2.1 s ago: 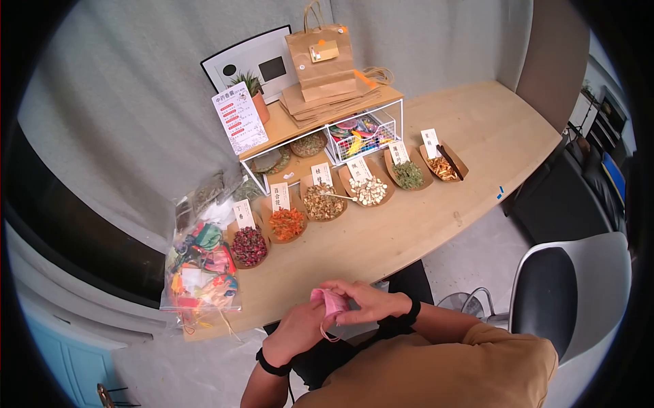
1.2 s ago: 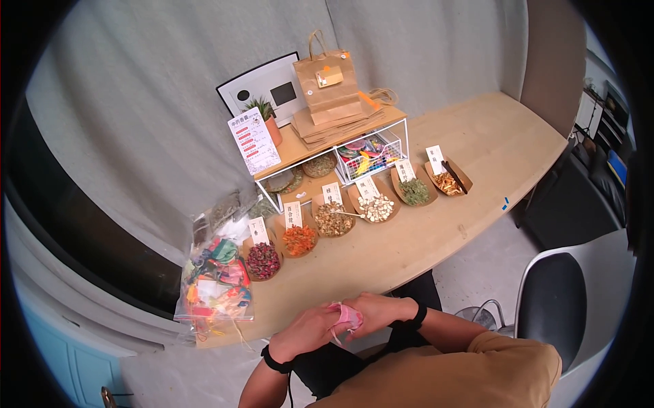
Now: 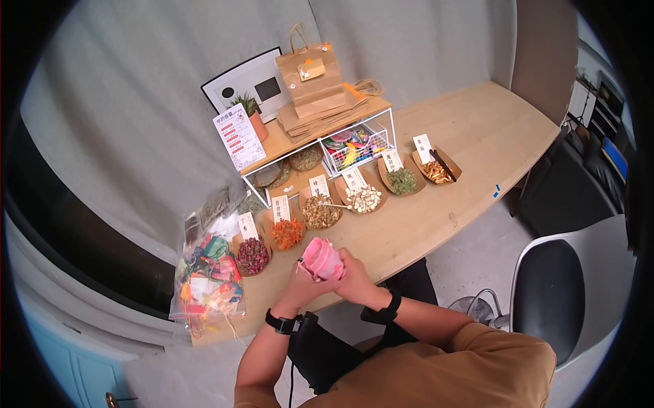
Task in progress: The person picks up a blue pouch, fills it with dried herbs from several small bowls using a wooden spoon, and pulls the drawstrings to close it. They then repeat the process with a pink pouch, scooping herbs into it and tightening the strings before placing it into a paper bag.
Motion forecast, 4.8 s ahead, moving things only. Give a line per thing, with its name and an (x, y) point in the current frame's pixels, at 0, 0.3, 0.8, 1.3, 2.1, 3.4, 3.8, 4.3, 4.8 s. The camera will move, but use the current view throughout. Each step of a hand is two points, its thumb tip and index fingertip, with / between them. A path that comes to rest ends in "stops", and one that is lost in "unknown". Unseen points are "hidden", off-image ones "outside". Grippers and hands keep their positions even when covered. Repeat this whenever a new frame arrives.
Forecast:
pink drawstring pouch with tassels: (323, 261) (307, 252) stops
small light wooden spoon: (333, 205) (333, 205) (330, 205) (330, 205) (318, 198) (331, 185) (329, 184) (333, 192) (335, 202)
left hand: (338, 282)/(329, 248) (324, 265)/(331, 244) (321, 267)/(335, 251) (317, 268)/(330, 251) (320, 274)/(331, 252) stops
right hand: (322, 278)/(331, 256) (329, 281)/(324, 256) (346, 211)/(351, 201) (346, 209)/(348, 204) (334, 189)/(341, 191) (346, 172)/(345, 174) (345, 170)/(346, 175) (348, 172)/(356, 177) (345, 189)/(352, 193)

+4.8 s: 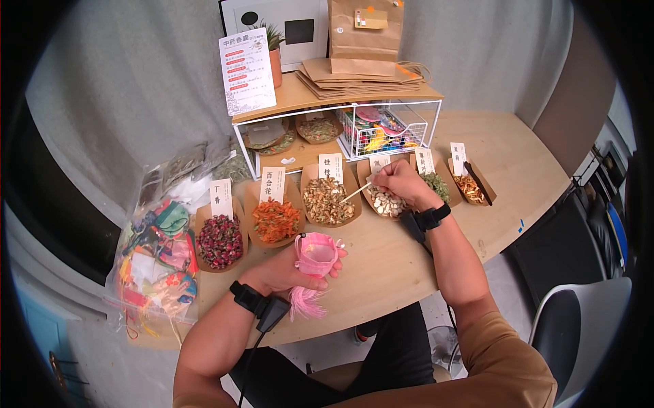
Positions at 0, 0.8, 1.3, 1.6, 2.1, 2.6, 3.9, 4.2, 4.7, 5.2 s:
pink drawstring pouch with tassels: (316, 257) (315, 253) (314, 248) (313, 244) stops
small light wooden spoon: (355, 193) (351, 189) (352, 185) (352, 182) (352, 179) (340, 201) (350, 188) (350, 187) (350, 180) (339, 203)
left hand: (327, 289)/(343, 255) (328, 282)/(340, 250) (327, 276)/(337, 245) (326, 271)/(335, 242) (328, 268)/(335, 239) (330, 267)/(336, 238) (328, 271)/(336, 241) (328, 272)/(337, 241) (329, 266)/(334, 237) (328, 266)/(334, 237)
right hand: (372, 178)/(380, 187) (371, 174)/(380, 186) (373, 172)/(381, 184) (375, 169)/(384, 180) (376, 166)/(386, 176) (366, 176)/(373, 187) (369, 176)/(374, 187) (369, 174)/(375, 186) (374, 169)/(379, 178) (366, 180)/(370, 188)

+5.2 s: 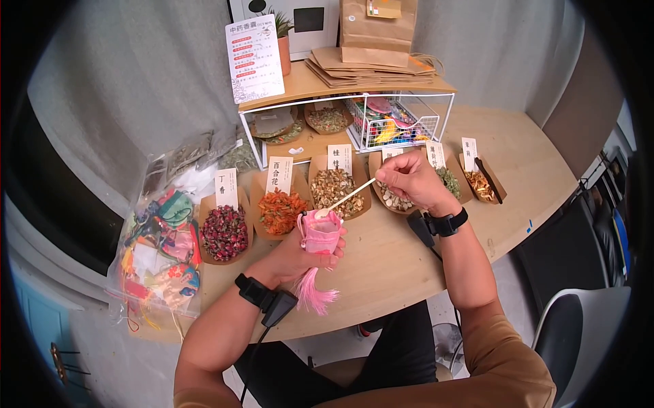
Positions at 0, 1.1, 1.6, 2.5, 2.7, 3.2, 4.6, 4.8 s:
small light wooden spoon: (348, 196) (359, 184) (361, 177) (349, 197) (355, 176) (358, 187) (350, 196) (349, 197)
right hand: (378, 172)/(381, 181) (380, 172)/(384, 182) (381, 168)/(386, 178) (379, 173)/(381, 183) (386, 161)/(389, 171) (380, 177)/(386, 187) (379, 175)/(385, 186) (380, 173)/(383, 182)

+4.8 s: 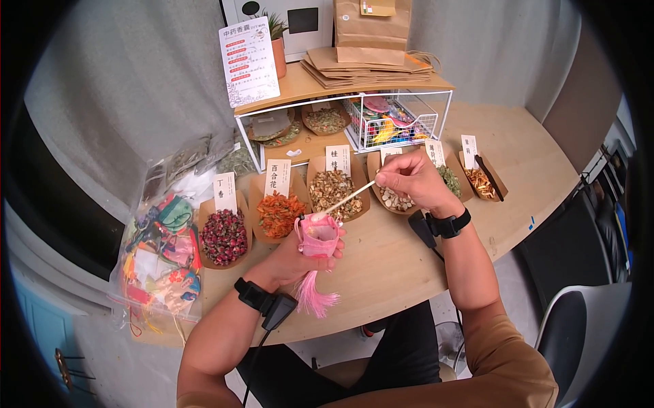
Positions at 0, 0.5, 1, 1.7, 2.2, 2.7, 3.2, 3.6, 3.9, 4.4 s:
small light wooden spoon: (346, 199) (363, 182) (357, 183) (357, 176) (347, 197) (363, 173) (355, 189) (356, 184) (357, 181) (358, 175)
right hand: (378, 174)/(381, 183) (385, 171)/(391, 181) (377, 174)/(382, 184) (380, 167)/(386, 178) (374, 177)/(380, 188) (387, 160)/(393, 169) (376, 178)/(381, 188) (376, 175)/(382, 185) (378, 173)/(384, 183) (382, 165)/(388, 175)

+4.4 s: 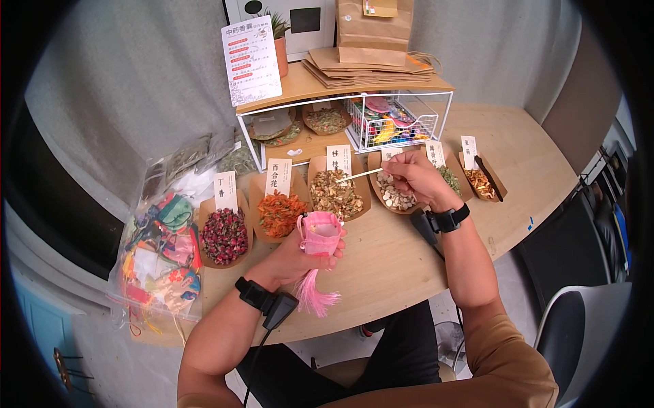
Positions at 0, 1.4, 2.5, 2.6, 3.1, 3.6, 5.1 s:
pink drawstring pouch with tassels: (321, 236) (311, 231) (309, 230) (309, 231) (313, 233) (319, 231) (318, 234)

